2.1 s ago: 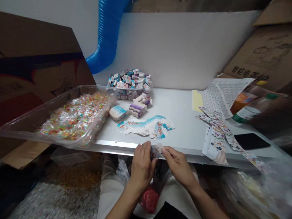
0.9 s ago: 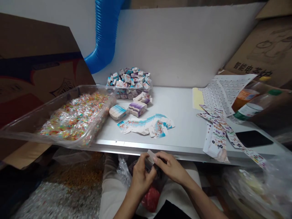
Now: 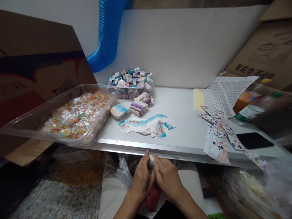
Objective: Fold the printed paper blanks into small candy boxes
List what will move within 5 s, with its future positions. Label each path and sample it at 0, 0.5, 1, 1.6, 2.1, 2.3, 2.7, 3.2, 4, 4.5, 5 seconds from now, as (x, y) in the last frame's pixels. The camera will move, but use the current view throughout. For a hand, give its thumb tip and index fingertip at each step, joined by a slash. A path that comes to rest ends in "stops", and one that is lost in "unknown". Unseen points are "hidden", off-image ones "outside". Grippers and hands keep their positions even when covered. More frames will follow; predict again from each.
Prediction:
white and blue paper box blank: hidden hidden (159, 129) (154, 159) (155, 162) (155, 162) (154, 161) (150, 158) (149, 162) (150, 163) (148, 170)
left hand: (152, 170)/(151, 156) (150, 171)/(150, 155) (150, 169)/(148, 155) (151, 169)/(150, 150) (152, 172)/(153, 153) (151, 174)/(153, 154) (146, 168)/(153, 156) (150, 167)/(150, 156) (149, 169)/(147, 153) (150, 169)/(146, 152) (156, 171)/(148, 155)
right hand: (155, 163)/(150, 155) (155, 158)/(150, 152) (159, 136)/(158, 131) (155, 158)/(153, 159) (155, 163)/(154, 165) (156, 163)/(155, 164) (155, 166)/(151, 163) (155, 160)/(150, 156) (153, 166)/(146, 157) (156, 168)/(149, 155) (154, 138)/(161, 127)

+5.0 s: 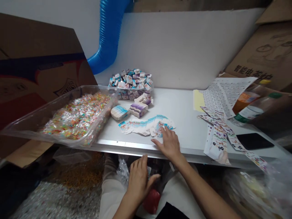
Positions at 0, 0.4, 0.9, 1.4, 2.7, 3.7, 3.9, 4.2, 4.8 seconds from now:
white and blue paper box blank: (161, 129) (161, 129) (157, 156) (158, 160) (151, 162) (147, 159) (147, 163) (150, 184) hidden
white and blue paper box blank: hidden hidden hidden hidden hidden hidden hidden (158, 127) (155, 155)
left hand: (156, 172)/(148, 155) (151, 166)/(152, 159) (155, 164)/(154, 147) (152, 171)/(158, 155) (152, 167)/(148, 152) (148, 165)/(145, 151) (147, 165)/(147, 156) (152, 170)/(146, 155) (152, 165)/(151, 148)
right hand: (154, 138)/(161, 127) (163, 134)/(161, 130) (158, 154)/(156, 154) (160, 161)/(155, 157) (154, 159)/(148, 154) (154, 170)/(145, 156) (154, 149)/(152, 141) (153, 134)/(156, 128) (156, 153)/(155, 154)

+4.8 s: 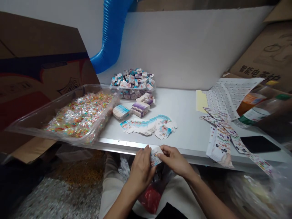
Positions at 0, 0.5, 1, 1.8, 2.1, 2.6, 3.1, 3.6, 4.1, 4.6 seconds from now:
white and blue paper box blank: (156, 156) (153, 162) (151, 158) (149, 161) (147, 160) (150, 165) (150, 167) hidden hidden hidden
white and blue paper box blank: (164, 131) (164, 131) (164, 131) (164, 131) (164, 131) (164, 131) (163, 134) (155, 158) (155, 164) (154, 159)
left hand: (153, 166)/(152, 149) (150, 170)/(153, 158) (149, 169)/(152, 157) (150, 168)/(147, 154) (148, 168)/(146, 153) (151, 172)/(152, 158) (155, 168)/(150, 153) (153, 165)/(151, 147) (150, 172)/(154, 157) (149, 168)/(153, 156)
right hand: (157, 154)/(156, 155) (157, 163)/(154, 163) (153, 159)/(155, 164) (152, 160)/(147, 153) (154, 170)/(146, 155) (157, 142)/(162, 131) (163, 139)/(162, 138) (156, 156)/(153, 155) (156, 165)/(155, 166) (155, 157)/(156, 162)

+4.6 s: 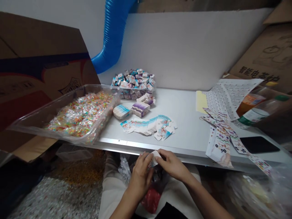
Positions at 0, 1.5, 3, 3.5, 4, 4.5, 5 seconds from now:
white and blue paper box blank: (155, 158) (151, 162) hidden hidden hidden hidden hidden
white and blue paper box blank: (165, 132) (165, 132) (157, 155) (153, 157) (150, 159) (150, 163) (151, 168)
right hand: (156, 156)/(156, 161) (158, 162)/(152, 157) (157, 155)/(157, 160) (152, 160)/(149, 154) (155, 164)/(149, 153) (156, 167)/(150, 160) (159, 135)/(165, 127)

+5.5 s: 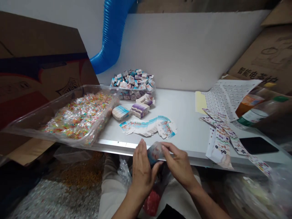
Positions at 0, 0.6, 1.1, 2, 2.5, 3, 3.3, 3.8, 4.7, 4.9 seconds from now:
white and blue paper box blank: (156, 153) (156, 159) (155, 158) (151, 161) (151, 165) hidden hidden hidden hidden hidden
white and blue paper box blank: (165, 130) (165, 130) (165, 130) (165, 130) (165, 130) (169, 131) (160, 156) (161, 161) (157, 158) (151, 158)
left hand: (156, 160)/(146, 144) (150, 167)/(154, 151) (152, 167)/(154, 156) (151, 167)/(149, 154) (149, 171)/(149, 155) (154, 173)/(153, 159) (156, 162)/(154, 146) (152, 169)/(158, 151) (150, 169)/(155, 157) (149, 166)/(148, 154)
right hand: (165, 146)/(160, 142) (160, 156)/(159, 160) (158, 157)/(156, 161) (156, 162)/(150, 153) (154, 170)/(148, 160) (169, 136)/(168, 133) (164, 151)/(158, 152) (160, 160)/(162, 168) (157, 159)/(160, 164) (156, 159)/(153, 163)

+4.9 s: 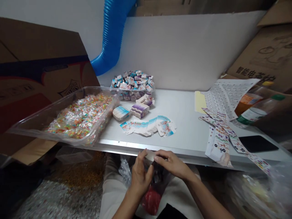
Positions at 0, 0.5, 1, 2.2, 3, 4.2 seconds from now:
white and blue paper box blank: (150, 156) (150, 158) (149, 160) (150, 167) (159, 178) hidden
white and blue paper box blank: (165, 128) (165, 128) (165, 128) (165, 128) (156, 155) (154, 156)
left hand: (149, 165)/(148, 153) (151, 166)/(148, 152) (151, 169)/(146, 153) (154, 173)/(151, 159) (152, 164)/(152, 148) (148, 167)/(152, 154)
right hand: (155, 158)/(153, 162) (153, 160)/(147, 153) (155, 166)/(148, 155) (159, 141)/(162, 133) (159, 154)/(157, 158) (153, 156)/(151, 155)

